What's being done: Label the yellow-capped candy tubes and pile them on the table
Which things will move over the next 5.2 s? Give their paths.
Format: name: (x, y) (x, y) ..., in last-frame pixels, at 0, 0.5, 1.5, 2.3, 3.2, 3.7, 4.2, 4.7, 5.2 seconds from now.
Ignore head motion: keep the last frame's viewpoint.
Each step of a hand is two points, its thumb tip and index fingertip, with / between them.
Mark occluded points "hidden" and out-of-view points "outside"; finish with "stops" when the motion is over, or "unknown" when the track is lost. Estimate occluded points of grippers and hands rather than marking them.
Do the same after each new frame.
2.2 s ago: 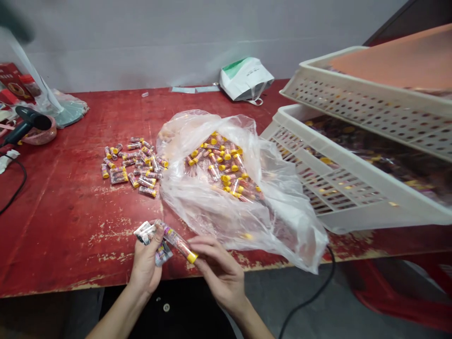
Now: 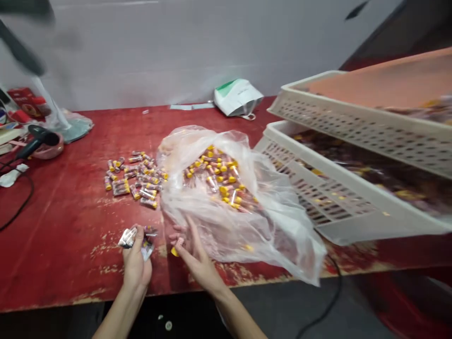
stack of printed label sleeves: (136, 241) (142, 246) (146, 244) (149, 245) (161, 254) (145, 241) (138, 238) (138, 246) (138, 245)
yellow-capped candy tube: (178, 245) (184, 252) (183, 249) (179, 254) (173, 246) (156, 200) hidden hidden hidden
left hand: (144, 226)/(138, 228) (151, 233)/(145, 231) (159, 236)/(149, 229) (162, 238)/(155, 229) (176, 250)/(170, 242) (154, 229)/(149, 221) (147, 227)/(142, 226) (148, 233)/(138, 231) (146, 232)/(136, 230)
right hand: (175, 241)/(176, 221) (176, 254)/(175, 242) (199, 263)/(189, 246) (198, 266)/(185, 249) (186, 254)/(178, 246) (164, 202)/(159, 198) (203, 184)/(201, 173) (156, 237)/(156, 236) (157, 238)/(156, 240)

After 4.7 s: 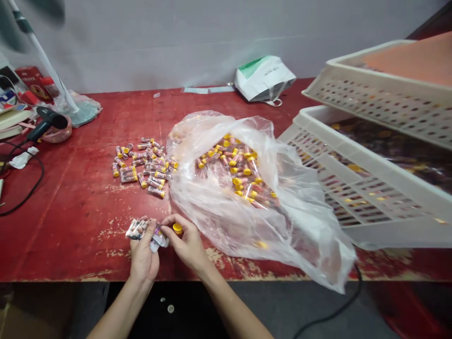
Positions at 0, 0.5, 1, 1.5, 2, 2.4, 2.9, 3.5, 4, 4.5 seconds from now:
stack of printed label sleeves: (146, 232) (146, 231) (147, 229) (149, 235) (158, 241) (160, 241) (144, 229) (154, 223) (141, 233) (149, 234)
yellow-capped candy tube: (177, 230) (179, 231) (183, 228) (190, 230) (181, 245) (174, 233) hidden hidden hidden hidden
yellow-capped candy tube: hidden hidden hidden hidden hidden hidden hidden (186, 228) (182, 233) (177, 241)
left hand: (156, 220)/(146, 217) (154, 219)/(144, 217) (153, 216)/(143, 215) (156, 217)/(148, 220) (170, 226)/(160, 220) (174, 227)/(163, 218) (156, 216)/(148, 210) (165, 211)/(157, 213) (148, 219)/(142, 221) (155, 222)/(153, 220)
right hand: (164, 225)/(164, 224) (166, 226)/(164, 228) (165, 222)/(166, 224) (195, 230)/(197, 216) (193, 257)/(186, 237) (188, 242)/(182, 234) (191, 154)/(191, 151) (164, 222)/(169, 221) (176, 227)/(172, 217) (189, 251)/(180, 234)

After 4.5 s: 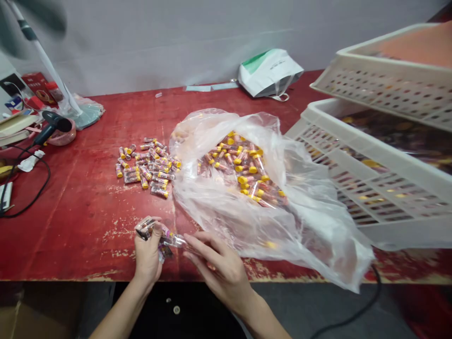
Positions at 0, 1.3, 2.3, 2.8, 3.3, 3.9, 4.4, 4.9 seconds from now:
stack of printed label sleeves: (153, 235) (152, 229) (150, 229) (146, 233) (150, 234) (155, 236) (160, 240) (156, 217)
yellow-capped candy tube: (181, 242) (160, 190) hidden hidden hidden hidden hidden hidden
yellow-capped candy tube: hidden hidden (183, 229) (188, 234) (195, 241) (182, 234) (174, 233) (166, 202)
left hand: (158, 223)/(156, 221) (158, 213)/(153, 210) (160, 220)/(150, 215) (150, 219)/(144, 218) (155, 220)/(150, 217) (160, 224)/(155, 218) (172, 230)/(164, 224) (159, 206)/(156, 205)
right hand: (193, 253)/(184, 235) (174, 193)/(169, 190) (169, 222)/(168, 222) unknown

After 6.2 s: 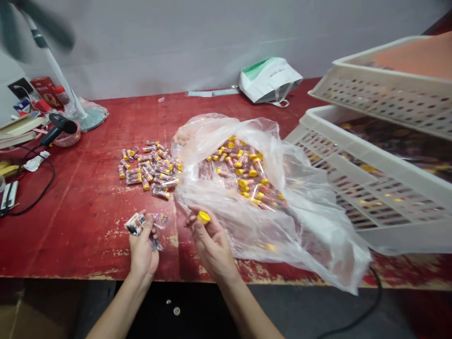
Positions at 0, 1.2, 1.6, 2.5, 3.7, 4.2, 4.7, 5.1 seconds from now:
stack of printed label sleeves: (143, 228) (157, 230) (154, 218) (150, 216) (152, 232) (160, 228) (153, 223) (149, 222)
yellow-capped candy tube: (198, 218) (171, 225) (164, 209) hidden hidden hidden hidden hidden
yellow-capped candy tube: hidden hidden hidden (184, 219) (191, 233) (181, 232) (169, 209) hidden
left hand: (153, 215)/(146, 216) (170, 221)/(162, 219) (167, 209)/(159, 209) (157, 207)/(149, 202) (164, 217)/(157, 218) (171, 222)/(162, 216) (162, 212)/(158, 211) (157, 214)/(152, 213)
right hand: (195, 219)/(191, 210) (183, 235)/(179, 226) (174, 216)/(170, 212) (166, 217)/(167, 220) (185, 237)/(194, 227) (190, 251)/(179, 228) (177, 213)/(172, 208) (210, 152)/(214, 149)

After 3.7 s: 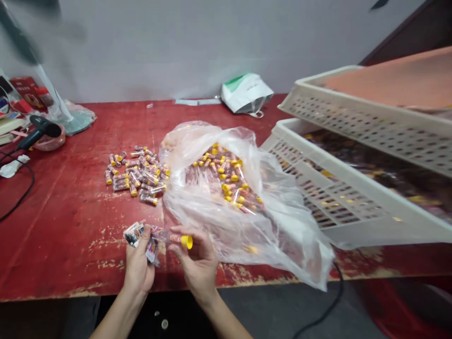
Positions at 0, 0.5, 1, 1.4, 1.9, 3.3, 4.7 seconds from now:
stack of printed label sleeves: (141, 240) (149, 236) (142, 230) (138, 230) hidden (144, 241) (145, 239)
yellow-capped candy tube: (179, 240) (169, 240) (159, 216) hidden hidden hidden hidden
yellow-capped candy tube: hidden hidden hidden hidden (167, 235) (181, 235) (168, 244)
right hand: (174, 244)/(182, 235) (179, 259)/(167, 235) (166, 219)/(161, 214) (198, 159)/(202, 155) (156, 230)/(161, 228) (179, 240)/(184, 228) (183, 259)/(175, 237)

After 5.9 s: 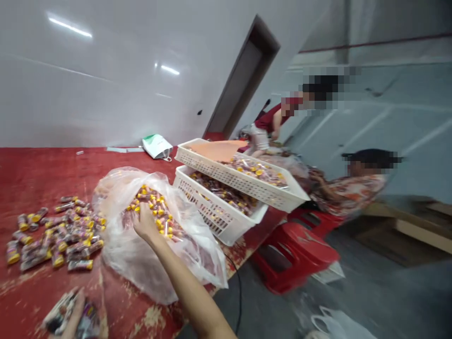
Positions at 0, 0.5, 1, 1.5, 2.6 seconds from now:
stack of printed label sleeves: (71, 315) (61, 333) outside outside (51, 329)
yellow-capped candy tube: hidden (112, 303) (114, 306) (98, 336) hidden
left hand: (89, 289)/(75, 291) (77, 307)/(65, 311) (71, 308)/(66, 319) (86, 316)/(82, 313) (71, 302)/(58, 296)
right hand: (134, 218)/(134, 212) (85, 312)/(93, 303) (119, 302)/(119, 282) outside/(103, 317) (110, 234)/(105, 228)

